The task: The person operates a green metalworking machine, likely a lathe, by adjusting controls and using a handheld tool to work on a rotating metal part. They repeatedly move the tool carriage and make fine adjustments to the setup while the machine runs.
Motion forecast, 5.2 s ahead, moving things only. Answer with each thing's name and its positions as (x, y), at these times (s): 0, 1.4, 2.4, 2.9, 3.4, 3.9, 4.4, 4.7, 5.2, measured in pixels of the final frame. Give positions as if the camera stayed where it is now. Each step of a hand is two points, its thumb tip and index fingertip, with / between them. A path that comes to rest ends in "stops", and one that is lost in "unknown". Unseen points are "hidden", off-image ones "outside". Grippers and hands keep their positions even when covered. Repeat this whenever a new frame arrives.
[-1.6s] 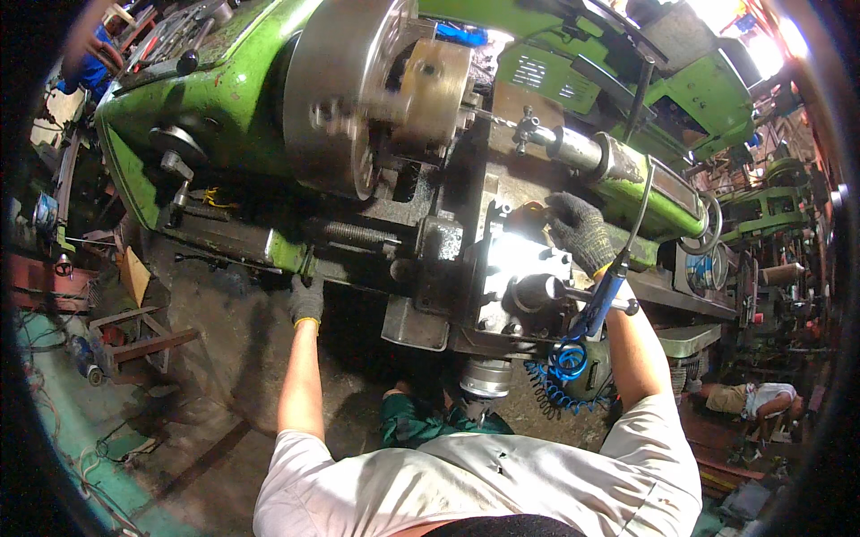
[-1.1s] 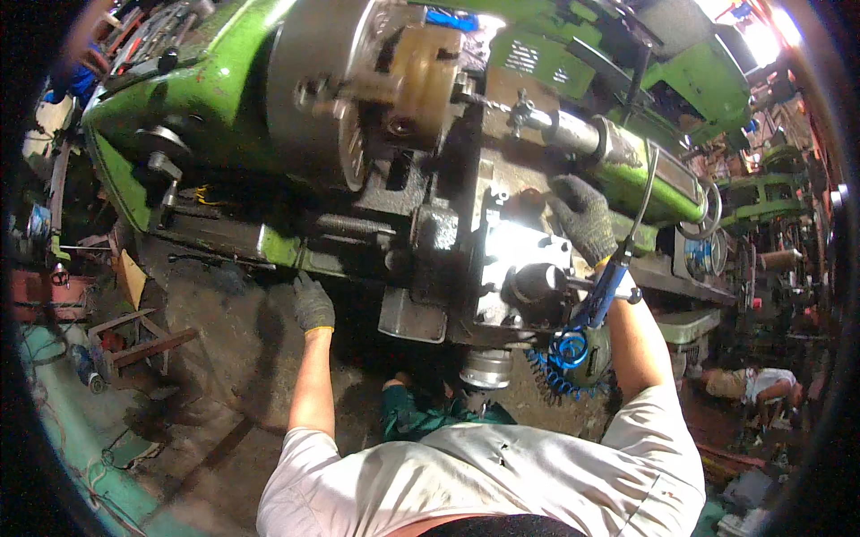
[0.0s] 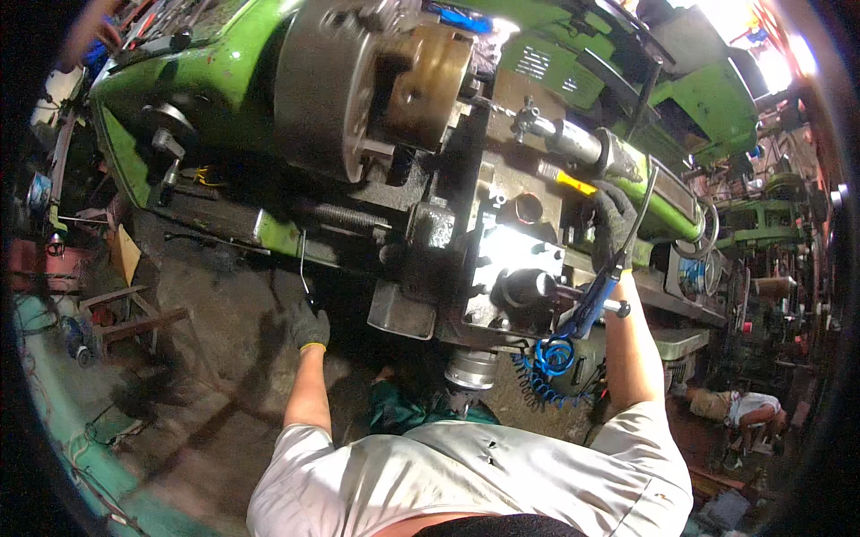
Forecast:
small yellow-handled brush: (567, 180) (514, 106) (517, 121) (549, 121) (544, 219) (558, 172) (534, 100) (520, 116) (514, 103)
bent metal control lever with black knob: (304, 279) (297, 269) (294, 260) stops
left hand: (322, 309)/(300, 295) (288, 269)/(300, 276) (333, 344)/(312, 341) (332, 342)/(316, 336) (335, 357)/(325, 356) (336, 360)/(321, 354) (336, 374)/(325, 372) (339, 372)/(327, 371) (334, 343)/(319, 341)
right hand: (597, 191)/(592, 182) (563, 119)/(560, 108) (525, 154)/(531, 131) (567, 116)/(561, 110) (555, 218)/(549, 203) (576, 162)/(572, 154) (542, 98)/(538, 88) (523, 141)/(527, 117) (536, 100)/(536, 87)

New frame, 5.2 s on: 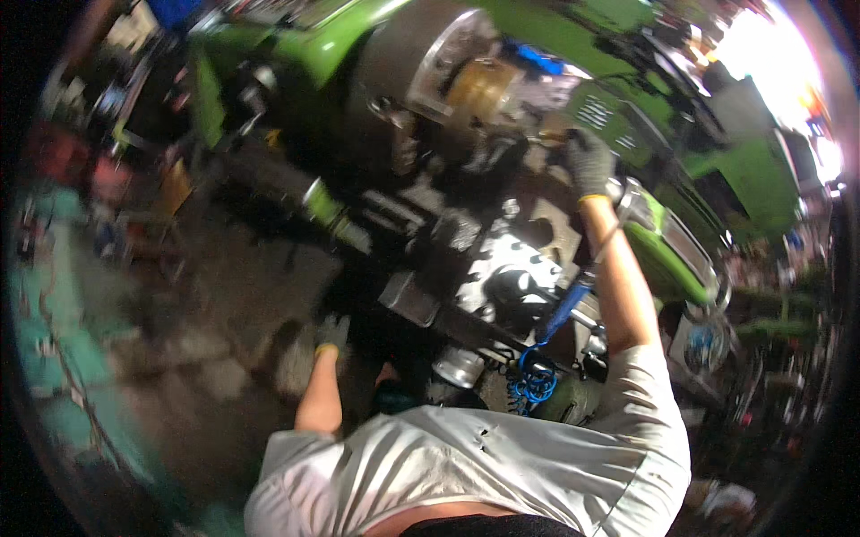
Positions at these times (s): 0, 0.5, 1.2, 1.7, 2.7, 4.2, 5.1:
small yellow-handled brush: (544, 136) (555, 209) (555, 233) (555, 233) hidden hidden hidden
metal tailstock handwheel: (716, 295) (716, 295) (714, 302) (717, 303) (716, 321) stops
left hand: (348, 316)/(335, 312) (316, 241)/(334, 246) (511, 302)/(512, 237) (516, 312)/(517, 244) (357, 310)/(348, 301) (355, 344)/(352, 344) (360, 343)/(356, 343)
right hand: (576, 143)/(579, 132) (597, 227)/(596, 215) (721, 313)/(713, 313) (729, 296)/(721, 287) (640, 267)/(646, 252) (604, 259)/(604, 253) (604, 256)/(607, 253)

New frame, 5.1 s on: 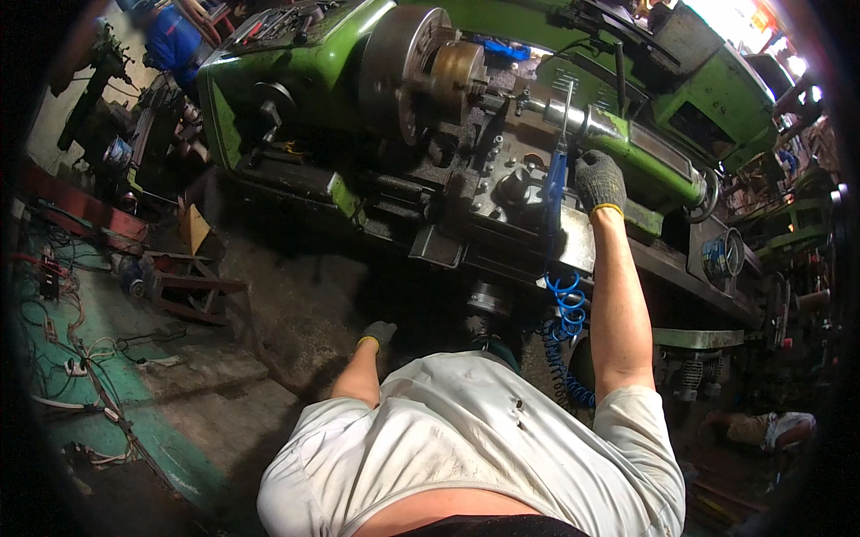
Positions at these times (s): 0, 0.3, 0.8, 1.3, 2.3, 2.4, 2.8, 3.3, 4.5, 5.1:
right hand: (581, 159)/(586, 159) (582, 160)/(585, 159) (582, 159)/(585, 160) (582, 159)/(585, 159) (569, 158)/(567, 158) (570, 159)/(568, 157) (555, 161)/(557, 146) (576, 169)/(574, 156) (587, 171)/(593, 172) (574, 162)/(577, 161)

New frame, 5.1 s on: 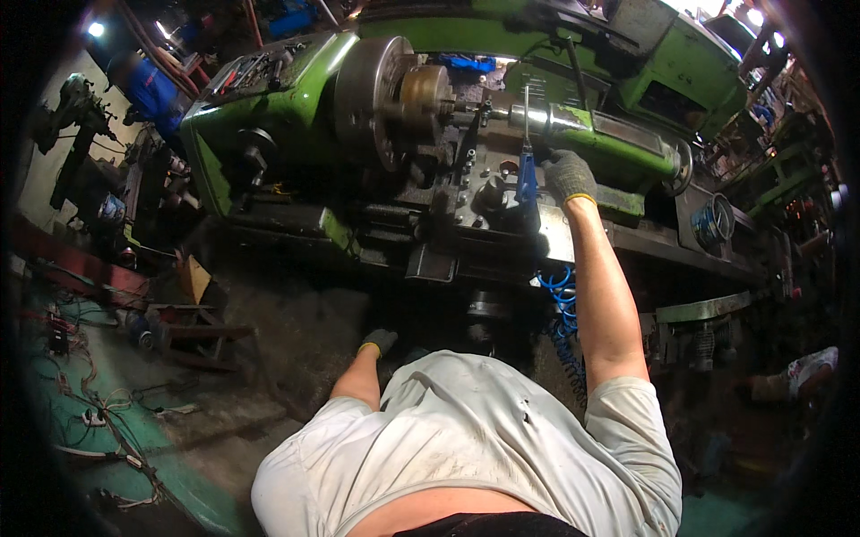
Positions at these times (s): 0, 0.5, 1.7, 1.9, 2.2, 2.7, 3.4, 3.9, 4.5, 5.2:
blue air blow gun with long nozzle: (527, 176) (527, 176) (527, 176) (535, 177) (576, 161) (610, 148) (502, 113) (496, 120) (494, 125) (509, 111)
bent metal control lever with black knob: hidden hidden (351, 244) (353, 241) (354, 240) (358, 249) (369, 243) stops
left hand: (395, 337)/(394, 337) (405, 343)/(402, 346) (350, 255)/(358, 258) (360, 248)/(363, 249) (356, 252)/(356, 254) (378, 281)/(363, 273) (512, 199)/(487, 169) stops
right hand: (547, 162)/(550, 160) (545, 162)/(542, 158) (528, 205)/(558, 163) (530, 209)/(551, 174) (565, 177)/(582, 158) (612, 133)/(604, 128) (489, 124)/(496, 124) (490, 135)/(498, 125) (493, 135)/(495, 123) (499, 134)/(491, 118)

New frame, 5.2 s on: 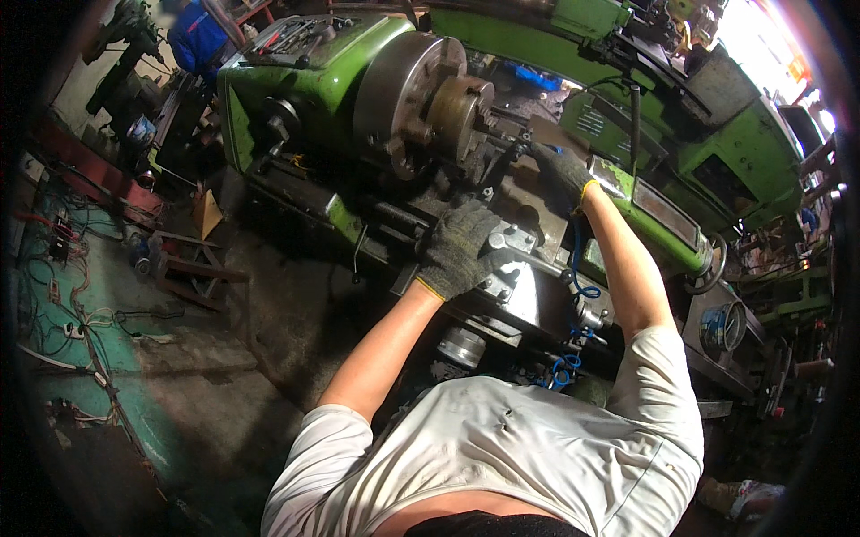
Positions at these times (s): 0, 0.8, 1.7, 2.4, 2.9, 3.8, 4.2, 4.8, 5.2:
blue air blow gun with long nozzle: (544, 150) (518, 176) (516, 179) (514, 179) (518, 176) (565, 167) (578, 153) (559, 150) (529, 169)
right hand: (526, 171)/(524, 151) (517, 186)/(523, 164) (511, 196)/(523, 166) (513, 184)/(525, 173) (515, 188)/(523, 165) (550, 147)/(546, 155) (556, 126)/(546, 133) (545, 146)/(543, 153) (522, 179)/(530, 165)

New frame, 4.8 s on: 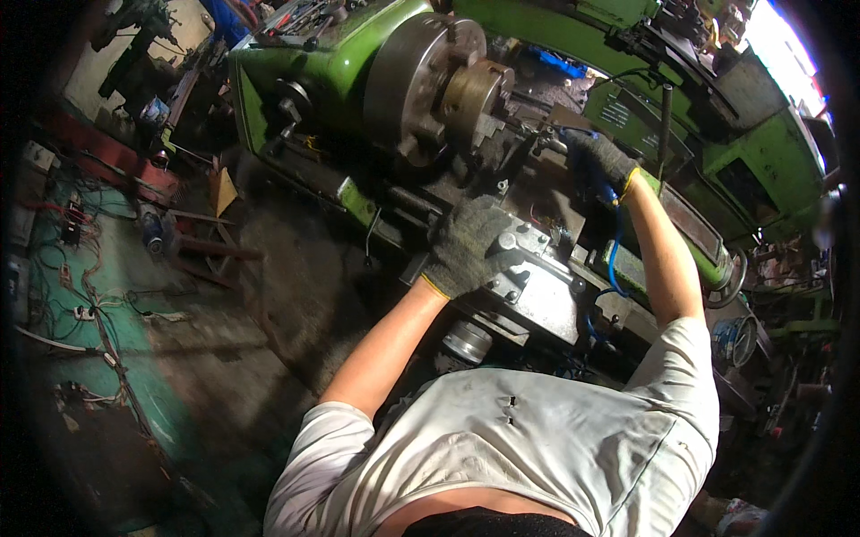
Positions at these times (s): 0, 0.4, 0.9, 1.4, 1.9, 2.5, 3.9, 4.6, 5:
small yellow-handled brush: (546, 220) (546, 220) (546, 220) (546, 220) (546, 220) (546, 209) (571, 202) (539, 120) (536, 119)
blue air blow gun with long nozzle: (580, 145) (548, 163) (538, 169) (606, 256) (545, 255) stops
bent metal control lever with black knob: (368, 239) (368, 239) (368, 239) (377, 238) (368, 215) (369, 217) (365, 238) (367, 226) (367, 226)
left hand: (519, 257)/(511, 219) (520, 257)/(511, 218) (444, 242)/(433, 213) (385, 254)/(377, 261) (361, 212)/(373, 223) (377, 228)/(358, 222) (359, 240)/(364, 248) (362, 287)/(350, 280) (354, 334)/(345, 334)
right hand: (567, 140)/(564, 147) (540, 172)/(549, 158) (537, 183)/(545, 163) (630, 269)/(657, 255) (614, 230)/(627, 222) (558, 226)/(566, 219) (603, 218)/(605, 213) (566, 124)/(569, 117) (566, 124)/(568, 116)

